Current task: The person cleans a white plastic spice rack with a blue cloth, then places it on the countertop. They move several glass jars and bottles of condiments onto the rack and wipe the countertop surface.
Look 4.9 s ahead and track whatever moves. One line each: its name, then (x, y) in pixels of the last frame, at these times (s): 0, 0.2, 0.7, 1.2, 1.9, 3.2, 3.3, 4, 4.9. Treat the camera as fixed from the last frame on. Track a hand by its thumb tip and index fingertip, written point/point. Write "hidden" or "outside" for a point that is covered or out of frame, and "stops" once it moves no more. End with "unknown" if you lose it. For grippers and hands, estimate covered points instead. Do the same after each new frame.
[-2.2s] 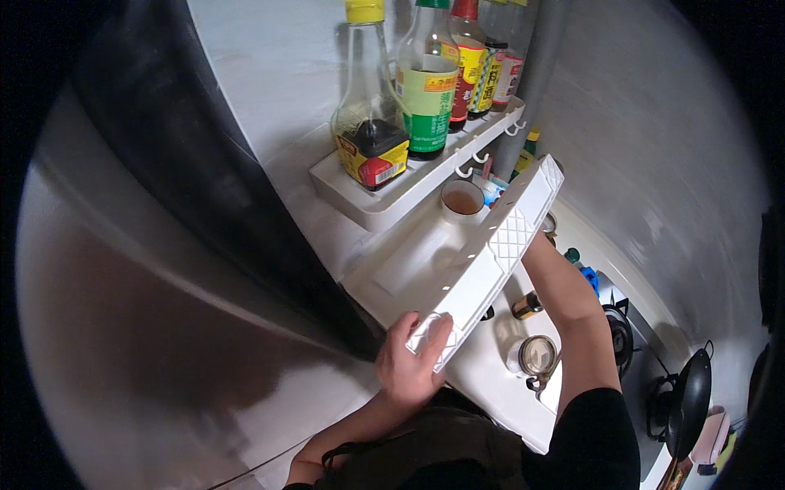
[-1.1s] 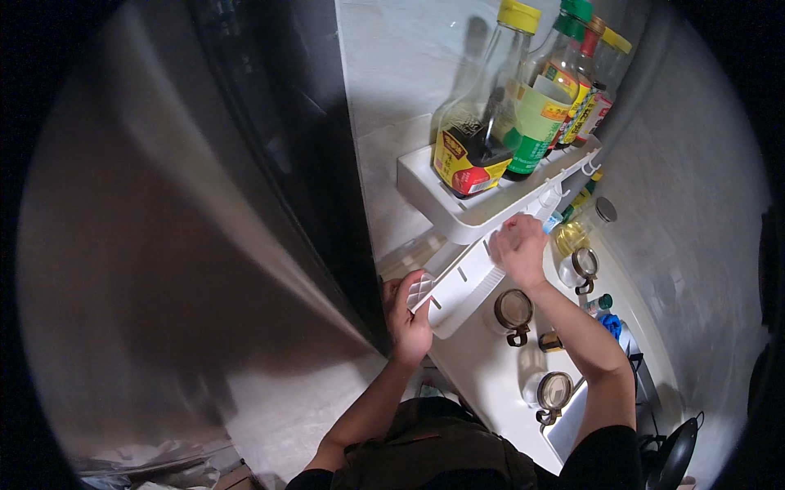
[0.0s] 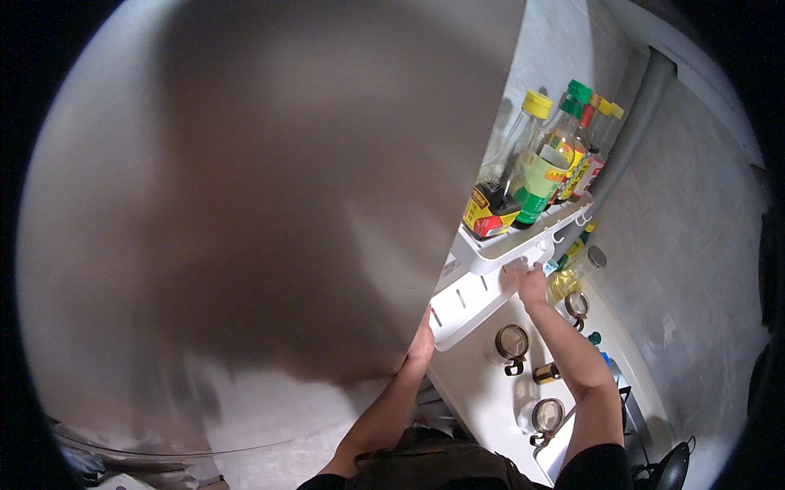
white plastic spice rack with slots: (488, 287) (493, 286) (492, 284) (486, 279) (477, 284) (482, 279) (480, 279) (472, 280) (472, 280)
left hand: (425, 307)/(405, 298) (426, 307)/(406, 299) (423, 306)/(398, 297) (417, 308)/(407, 301) (415, 298)/(409, 294) (405, 296)/(400, 294) (407, 296)/(402, 294) (400, 299)/(388, 296) (388, 298)/(389, 292)
right hand: (515, 267)/(533, 259) (524, 272)/(543, 267) (514, 278)/(511, 281) (514, 268)/(509, 275) (504, 266)/(506, 272) (524, 237)/(542, 240) (526, 236)/(542, 238) (524, 238)/(527, 247) (519, 230)/(526, 233)

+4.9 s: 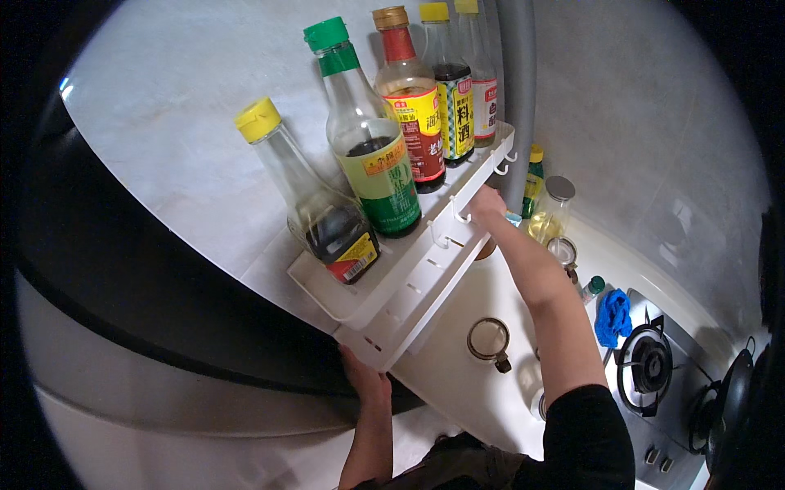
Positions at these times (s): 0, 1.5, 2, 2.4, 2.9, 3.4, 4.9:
blue cloth: (613, 317) (613, 317) (613, 317) (613, 317) (613, 317) (613, 317) (416, 280)
left hand: (340, 345)/(347, 332) (338, 342)/(346, 331) (342, 341)/(357, 327) (343, 344)/(361, 335) (340, 345)/(358, 338) (346, 366)/(365, 362) (354, 345)/(365, 334)
right hand: (462, 197)/(473, 195) (460, 200)/(471, 198) (474, 208)/(479, 197) (474, 204)/(479, 207) (469, 197)/(485, 203) (505, 232)/(509, 238) (433, 279)/(412, 277)

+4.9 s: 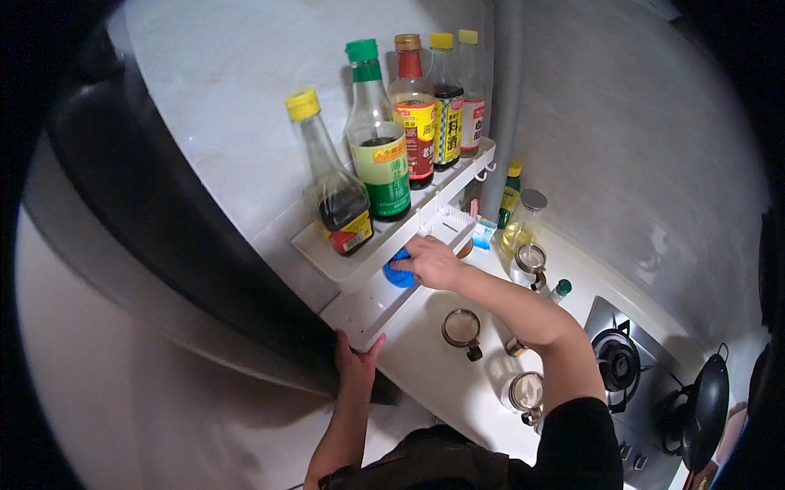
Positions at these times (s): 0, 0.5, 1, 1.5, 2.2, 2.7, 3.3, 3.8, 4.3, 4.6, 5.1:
blue cloth: (400, 269) (434, 226) (461, 229) (453, 233) (427, 233) (435, 233) (394, 305) (457, 462) (574, 451) (598, 422) (599, 411)
left hand: (337, 329)/(347, 321) (333, 336)/(343, 327) (338, 332)/(349, 322) (344, 329)/(357, 319) (338, 329)/(349, 318) (333, 334)/(344, 321) (340, 323)/(356, 316) (391, 397)/(400, 393) (402, 407)/(402, 402) (375, 395)/(371, 386) (328, 335)/(331, 329)
right hand: (414, 272)/(395, 269) (444, 224)/(444, 220) (460, 222)/(463, 217) (447, 217)/(455, 206) (437, 230)/(434, 226) (436, 222)/(439, 216) (396, 300)/(402, 295) (466, 460)/(444, 440) (575, 460)/(584, 434) (592, 437)/(611, 413) (530, 284)/(531, 267)

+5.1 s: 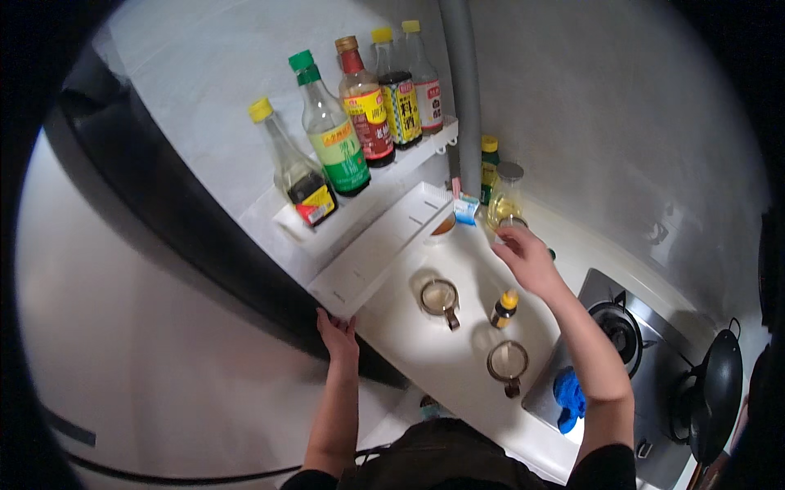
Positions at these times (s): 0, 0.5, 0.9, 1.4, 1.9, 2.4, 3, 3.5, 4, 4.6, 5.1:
left hand: (318, 308)/(324, 305) (307, 304)/(320, 289) (312, 307)/(319, 292) (310, 309)/(318, 293) (309, 311)/(321, 296) (312, 305)/(322, 291) (314, 302)/(320, 295) (313, 302)/(321, 295) (314, 300)/(323, 292) (319, 293)/(325, 286) (323, 297)/(315, 298)
right hand: (495, 247)/(499, 233) (433, 197)/(444, 189) (425, 197)/(426, 188) (428, 191)/(429, 187) (427, 193)/(427, 189) (431, 187)/(430, 184) (399, 232)/(400, 228) (372, 260)/(374, 252) (357, 277)/(357, 265) (399, 223)/(403, 215) (556, 311)/(557, 302)

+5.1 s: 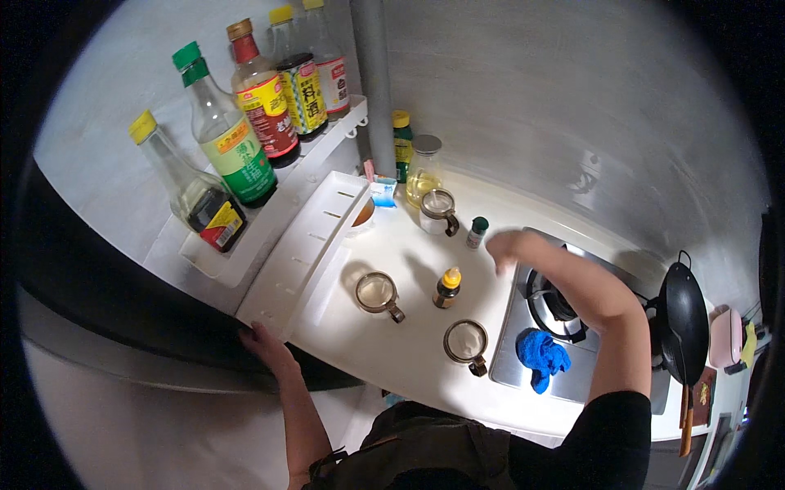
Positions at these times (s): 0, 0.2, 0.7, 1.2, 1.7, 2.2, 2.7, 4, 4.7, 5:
blue cloth: (542, 356) (538, 361) (542, 286) (313, 220) (333, 217) (349, 214) (301, 285) (326, 204) (335, 212) (338, 222)
left hand: (253, 322)/(246, 324) (273, 323)/(240, 320) (302, 315)/(286, 309) (305, 320)/(289, 315) (304, 320)/(286, 316) (307, 318)/(288, 316) (302, 311)/(285, 310) (266, 339)/(285, 329) (266, 331)/(277, 321) (270, 329)/(280, 319)
right hand: (498, 278)/(496, 269) (537, 371)/(519, 334) (560, 291)/(542, 267) (327, 220)/(318, 221) (342, 200)/(344, 194) (341, 205)/(346, 193) (281, 284)/(286, 278) (333, 202)/(326, 190) (334, 198)/(339, 194) (328, 209)/(336, 201)

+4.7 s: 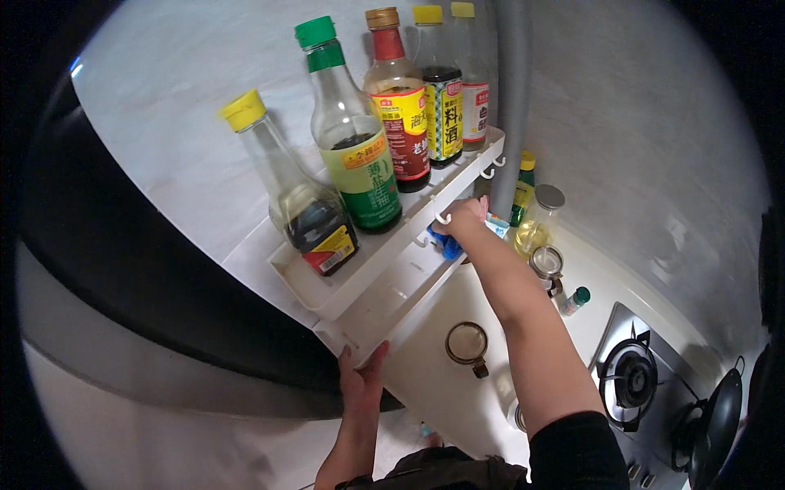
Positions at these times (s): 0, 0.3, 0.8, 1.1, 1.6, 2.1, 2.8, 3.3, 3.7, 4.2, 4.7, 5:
blue cloth: (446, 243) (449, 254) (373, 335) (372, 337) (430, 258) (370, 306) (596, 326) (566, 348) stops
left hand: (343, 346)/(356, 336) (346, 344)/(359, 334) (334, 342)/(358, 331) (328, 342)/(350, 325) (328, 343)/(349, 329) (326, 341)/(350, 328) (371, 360)/(378, 357) (477, 356)/(469, 349) (484, 363)/(478, 357) (499, 431)/(500, 424) (508, 428)/(509, 421) (492, 383)/(485, 367)
right hand: (446, 226)/(451, 222) (439, 237)/(447, 228) (354, 326)/(366, 307) (355, 330)/(363, 311) (425, 236)/(435, 229) (372, 303)/(376, 293) (597, 318)/(595, 285) (560, 371)/(563, 355) (567, 393)/(570, 383) (510, 455)/(508, 441) (523, 445)/(523, 434) (531, 435)/(531, 429)

